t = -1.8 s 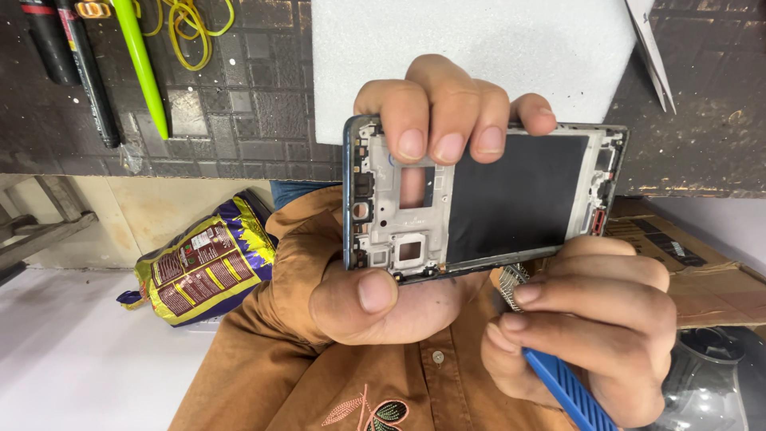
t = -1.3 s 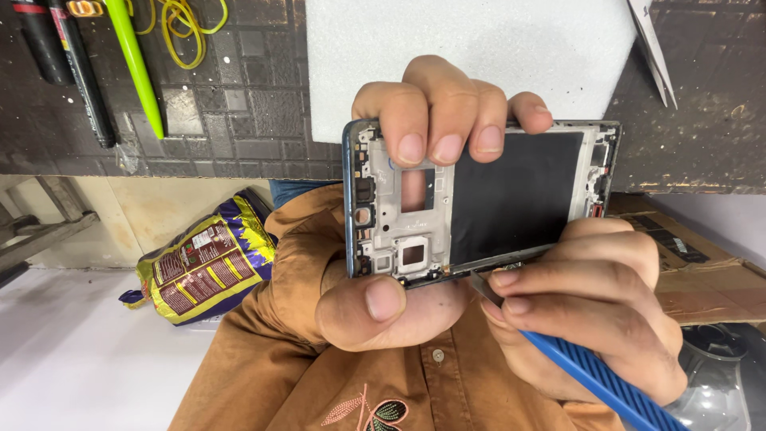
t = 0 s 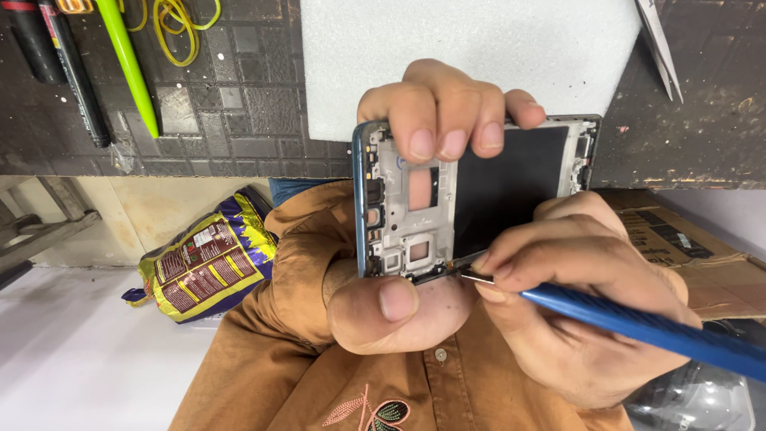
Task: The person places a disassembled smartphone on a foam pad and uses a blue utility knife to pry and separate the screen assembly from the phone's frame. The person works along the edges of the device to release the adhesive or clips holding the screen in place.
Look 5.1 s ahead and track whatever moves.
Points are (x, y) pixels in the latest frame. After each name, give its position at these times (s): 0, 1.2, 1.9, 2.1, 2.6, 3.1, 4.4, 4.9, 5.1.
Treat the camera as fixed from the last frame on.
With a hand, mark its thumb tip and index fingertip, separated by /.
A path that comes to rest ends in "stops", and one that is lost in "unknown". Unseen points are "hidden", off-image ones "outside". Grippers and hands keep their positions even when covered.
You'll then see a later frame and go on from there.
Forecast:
blue utility knife: (634, 327) (639, 335) (588, 372) (567, 387) (551, 394) (552, 398) (627, 369) (632, 374) (634, 374)
left hand: (392, 280)/(409, 180) (412, 271)/(410, 150) (424, 269)/(413, 145) (426, 272)/(414, 153) (426, 274)/(406, 166) (423, 265)/(400, 150) (406, 258)/(396, 151) (346, 245)/(396, 146) (333, 239)/(394, 140)
right hand: (470, 271)/(511, 263) (442, 247)/(488, 239) (458, 282)/(518, 299) (452, 292)/(508, 314) (463, 291)/(498, 320) (468, 288)/(498, 316) (494, 294)/(571, 303) (494, 296)/(577, 308) (495, 298)/(579, 311)

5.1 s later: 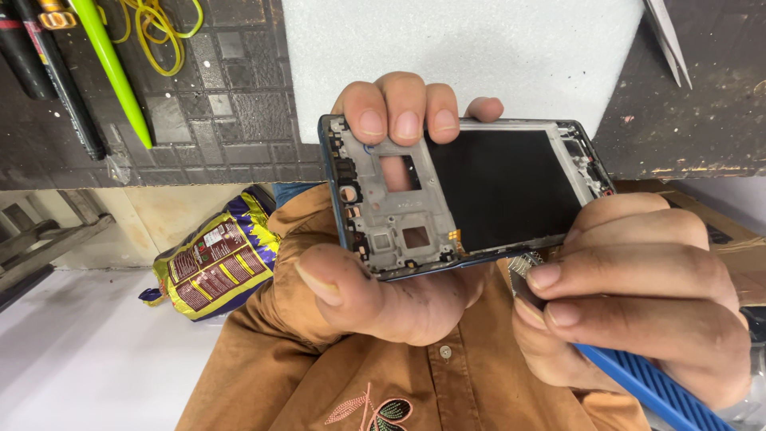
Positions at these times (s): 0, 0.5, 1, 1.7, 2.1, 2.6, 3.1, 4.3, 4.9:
blue utility knife: (639, 378) (641, 375) (665, 345) (662, 320) (661, 313) (657, 313) (565, 373) (637, 364) (556, 380)
left hand: (321, 251)/(386, 142) (320, 245)/(378, 135) (331, 246)/(385, 126) (317, 251)/(375, 117) (350, 256)/(390, 122) (356, 266)/(391, 122) (360, 302)/(376, 130) (398, 326)/(384, 127) (391, 342)/(376, 144)
right hand: (495, 299)/(581, 313) (495, 291)/(578, 303) (505, 274)/(572, 279) (496, 267)/(546, 258) (508, 262)/(555, 256) (499, 261)/(543, 256) (454, 276)/(500, 282) (474, 287)/(528, 283) (457, 301)/(509, 316)

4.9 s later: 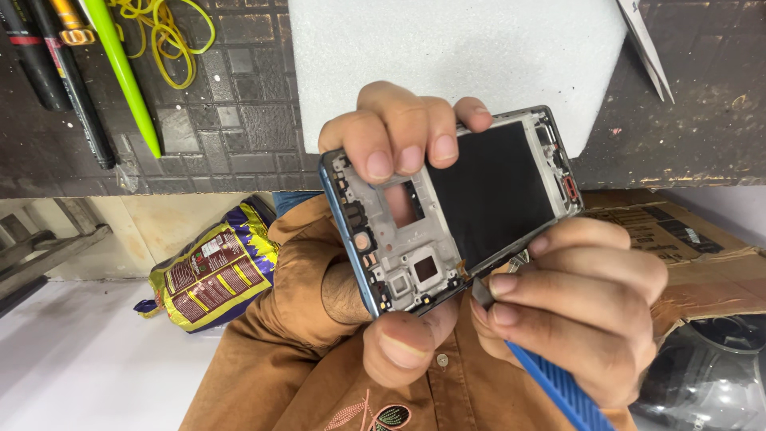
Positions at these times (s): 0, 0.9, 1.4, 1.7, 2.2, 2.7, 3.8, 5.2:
blue utility knife: (553, 381) (528, 385) (526, 386) (521, 376) (657, 323) (648, 311) (638, 349) (616, 372)
left hand: (397, 335)/(378, 153) (386, 329)/(355, 162) (398, 291)/(342, 120) (393, 309)/(356, 171) (383, 287)/(373, 146) (384, 269)/(374, 125) (373, 282)/(361, 132) (387, 318)/(364, 178)
right hand: (456, 305)/(507, 318) (460, 316)/(488, 319) (469, 306)/(488, 310) (454, 295)/(478, 304) (520, 284)/(587, 272) (488, 274)/(546, 264) (470, 284)/(513, 277) (465, 298)/(542, 298)

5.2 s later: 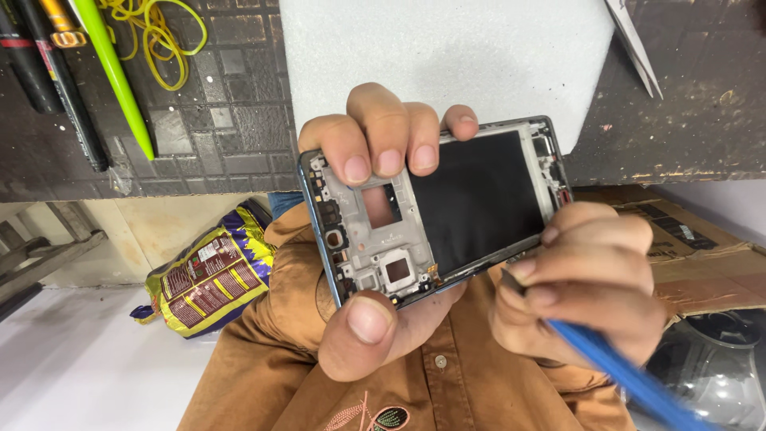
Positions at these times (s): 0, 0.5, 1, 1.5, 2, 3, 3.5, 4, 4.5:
disassembled smartphone frame: (439, 211) (436, 206) (424, 203) (430, 210) (433, 201) (431, 197) (432, 197) (435, 199) (439, 194)
blue utility knife: (610, 365) (639, 335) (597, 366) (550, 381) (665, 367) (517, 338) (473, 311) (485, 334) (492, 339)
left hand: (380, 313)/(357, 176) (376, 288)/(355, 151) (369, 295)/(344, 170) (366, 293)/(344, 173) (377, 286)/(346, 149) (361, 288)/(345, 134) (378, 281)/(357, 140) (411, 279)/(384, 130) (417, 276)/(393, 129)
right hand: (460, 295)/(536, 293) (481, 274)/(522, 268) (463, 272)/(497, 277) (474, 295)/(495, 302) (578, 291)/(612, 282) (461, 240)/(498, 216) (478, 225)/(501, 224) (485, 217)/(501, 224) (489, 216)/(506, 228)

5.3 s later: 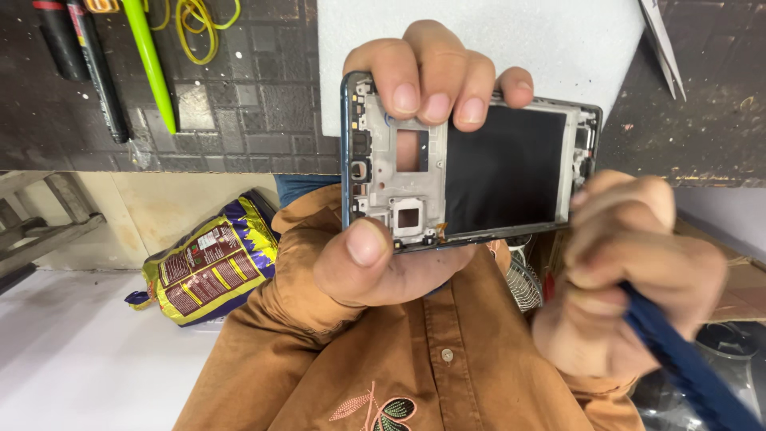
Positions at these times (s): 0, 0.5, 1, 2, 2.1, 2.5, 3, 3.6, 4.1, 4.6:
disassembled smartphone frame: (469, 168) (451, 169) (437, 176) (435, 174) (434, 170) (435, 166) (447, 174) (451, 191) (452, 198) (459, 202)
blue utility knife: (670, 347) hidden (682, 31) (696, 67) (712, 71) outside (728, 60) stops
left hand: (331, 258)/(409, 136) (300, 248)/(390, 140) (290, 249)/(383, 153) (284, 247)/(377, 155) (281, 249)/(375, 152) (294, 253)/(384, 146) (339, 260)/(407, 140) (461, 281)/(440, 119) (485, 276)/(455, 133) (488, 274)/(452, 135)
right hand: (608, 329)/(592, 256) (692, 100)/(688, 115) (671, 92)/(672, 90) (691, 91)/(696, 95) (697, 95)/(692, 94) (749, 122)/(754, 102) (727, 108)/outside (459, 236)/(491, 222) (468, 246)/(498, 222) (457, 253)/(501, 238)

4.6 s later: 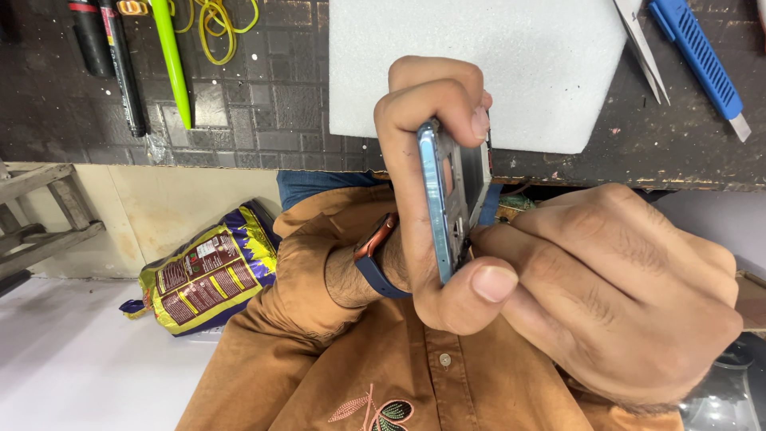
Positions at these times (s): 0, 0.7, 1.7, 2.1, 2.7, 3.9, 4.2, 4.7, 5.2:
disassembled smartphone frame: (457, 189) (452, 180) (449, 177) (442, 172) (431, 150) (444, 163) (442, 163) (442, 164) (461, 137)
left hand: (484, 257)/(451, 128) (485, 249)/(452, 133) (481, 249)/(443, 135) (468, 242)/(432, 128) (389, 199)/(393, 100) (447, 218)/(433, 106) (446, 219)/(427, 106) (420, 206)/(429, 100) (292, 118)/(408, 48)
right hand: (455, 240)/(496, 224) (460, 228)/(507, 218) (453, 224)/(504, 217) (459, 223)/(500, 217) (467, 211)/(491, 193) (467, 219)/(484, 203) (469, 221)/(487, 209) (465, 211)/(484, 201) (595, 180)/(635, 159)

